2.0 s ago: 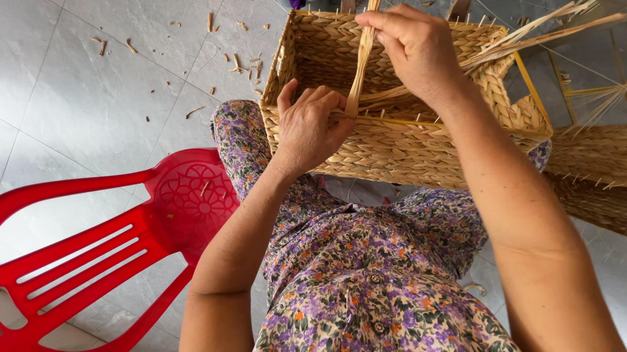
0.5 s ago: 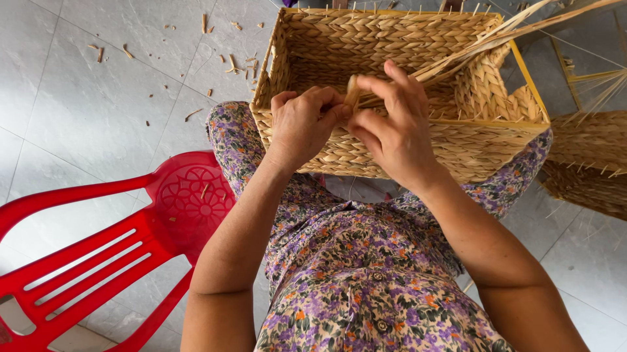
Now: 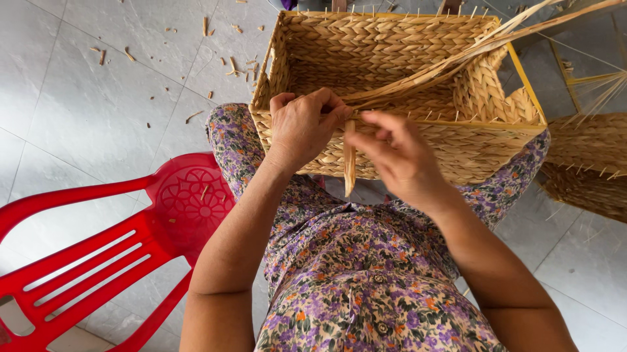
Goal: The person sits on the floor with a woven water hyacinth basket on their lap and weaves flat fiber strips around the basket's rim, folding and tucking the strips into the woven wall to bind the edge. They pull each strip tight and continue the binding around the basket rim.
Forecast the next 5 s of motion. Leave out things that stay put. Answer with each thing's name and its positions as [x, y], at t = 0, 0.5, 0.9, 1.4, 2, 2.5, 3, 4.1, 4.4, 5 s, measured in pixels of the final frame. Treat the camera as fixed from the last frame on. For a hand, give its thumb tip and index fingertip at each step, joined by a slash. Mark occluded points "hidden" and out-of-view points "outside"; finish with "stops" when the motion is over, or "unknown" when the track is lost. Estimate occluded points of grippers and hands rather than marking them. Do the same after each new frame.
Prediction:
flat tan fiber strip: [350, 161] [383, 156] [370, 54] [358, 78] [355, 91] [352, 106] [358, 133] [371, 159] [374, 115] [359, 81]
left hand: [348, 108]/[338, 112] [336, 120]/[350, 115] [356, 117]/[350, 116] [356, 127]/[353, 120] [354, 128]/[339, 117] [350, 128]/[339, 114] [343, 111]/[335, 116] [346, 121]/[348, 115] [349, 125]/[354, 114] [356, 125]/[348, 110]
right hand: [367, 152]/[355, 137] [383, 167]/[378, 162] [368, 72]/[386, 26] [367, 66]/[360, 65] [353, 84]/[352, 83] [366, 110]/[363, 105] [363, 161]/[368, 155] [365, 168]/[363, 160] [357, 101]/[352, 101] [366, 66]/[364, 61]

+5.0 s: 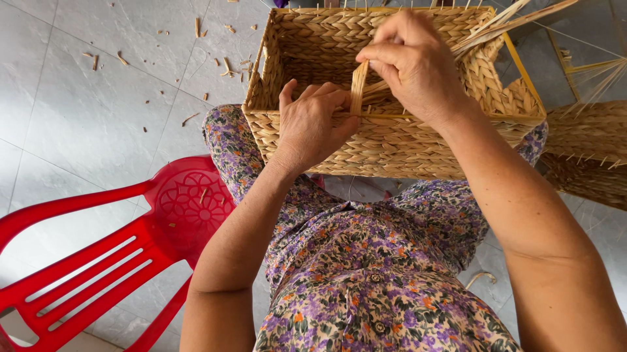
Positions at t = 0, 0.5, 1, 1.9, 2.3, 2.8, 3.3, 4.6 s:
flat tan fiber strip: [360, 78] [350, 91] [353, 104] [358, 151] [378, 141] [352, 75] [356, 94] [363, 123]
left hand: [356, 123]/[349, 107] [353, 125]/[338, 106] [350, 117]/[342, 111] [345, 112]/[339, 107] [344, 117]/[348, 109] [355, 121]/[346, 110] [361, 124]/[350, 111] [353, 106]/[340, 108]
right hand: [366, 63]/[364, 58] [356, 82]/[347, 76] [360, 99]/[351, 94] [378, 144]/[363, 131] [375, 141]/[369, 141] [353, 85]/[358, 61] [357, 79]/[353, 75] [360, 130]/[365, 129]

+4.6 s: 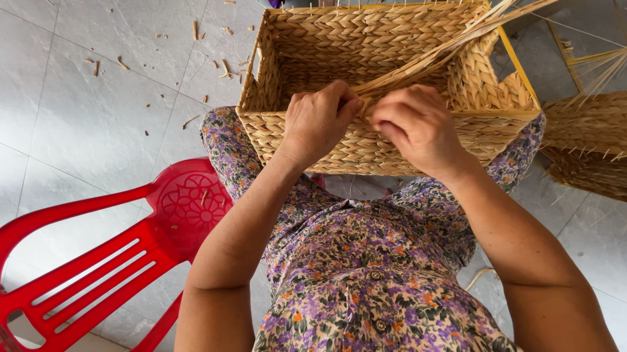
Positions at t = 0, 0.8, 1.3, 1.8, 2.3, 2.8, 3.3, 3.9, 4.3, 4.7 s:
woven water hyacinth basket: [388, 88] [384, 89] [383, 90] [378, 92] [371, 91] [370, 92] [369, 91] [369, 89] [372, 87] [373, 85]
flat tan fiber strip: [370, 117] [369, 92] [367, 99] [360, 106] [351, 112] [355, 117] [352, 117] [349, 119] [372, 129] [369, 97]
left hand: [360, 100]/[347, 102] [365, 114]/[358, 110] [362, 122]/[353, 111] [357, 126]/[343, 111] [348, 126]/[338, 113] [351, 111]/[344, 112] [351, 108]/[339, 88] [353, 104]/[345, 90] [357, 118]/[355, 109] [360, 106]/[355, 104]
right hand: [367, 124]/[372, 122] [372, 69]/[377, 64] [372, 88]/[368, 81] [368, 100]/[365, 93] [357, 107]/[356, 101] [357, 136]/[366, 118] [351, 128]/[358, 123] [352, 127]/[360, 123] [371, 138]/[385, 138] [366, 81]/[377, 77]

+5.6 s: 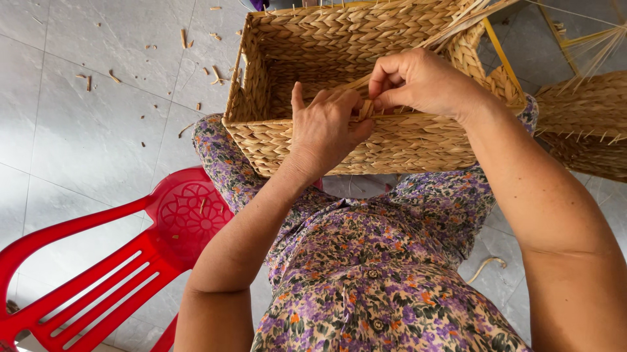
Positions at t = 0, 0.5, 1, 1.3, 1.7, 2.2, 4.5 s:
woven water hyacinth basket: [372, 86] [373, 86] [372, 84] [369, 86] [373, 82] [405, 57] [370, 51]
flat tan fiber strip: [366, 108] [366, 110] [369, 118] [363, 116] [364, 122] hidden hidden
left hand: [370, 125]/[355, 110] [368, 124]/[357, 100] [366, 106]/[357, 105] [365, 107]/[354, 105] [364, 120]/[361, 111] [389, 103]/[388, 96] [386, 68]/[388, 54]
right hand: [373, 106]/[371, 98] [376, 109]/[368, 101] [384, 107]/[383, 94] [365, 126]/[375, 123] [361, 126]/[375, 125] [489, 57]/[482, 54] [620, 24]/[622, 18]

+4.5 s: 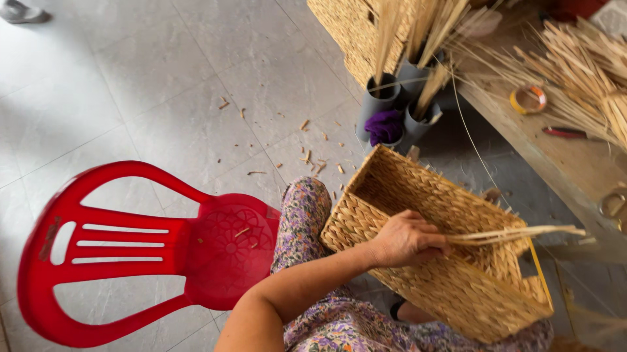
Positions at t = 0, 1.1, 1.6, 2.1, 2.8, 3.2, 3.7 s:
woven water hyacinth basket: [436, 242] [449, 253] [449, 253] [449, 253] [449, 253] [444, 250] [443, 251]
long pale fiber strip: hidden [457, 317] [459, 326] [464, 333] [470, 334] [469, 304] [471, 302]
long brownish fiber strip: hidden [456, 270] [355, 161] [377, 179] [430, 221] stops
left hand: [441, 257]/[445, 250] [433, 234]/[431, 232] [278, 80]/[288, 84] [430, 166]/[439, 172] [422, 255]/[427, 250] [426, 265]/[430, 261] [429, 266]/[429, 263]
right hand: [596, 326]/[597, 322] [458, 321]/[462, 314] [456, 326]/[462, 317] [458, 324]/[462, 317] [477, 342]/[481, 338] [477, 312]/[483, 307] [476, 311]/[489, 305]

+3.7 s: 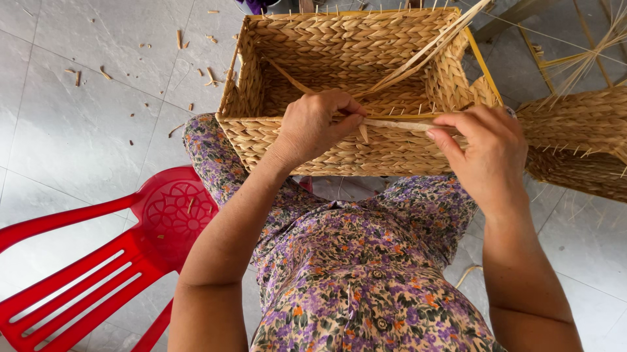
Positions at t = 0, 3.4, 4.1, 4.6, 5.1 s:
long pale fiber strip: [421, 127] [393, 59] [390, 62] [387, 62] [375, 52]
right hand: [431, 133]/[441, 118] outside/[413, 8] [395, 18]/[394, 28] [391, 15]/[383, 35] [371, 65]/[369, 67]

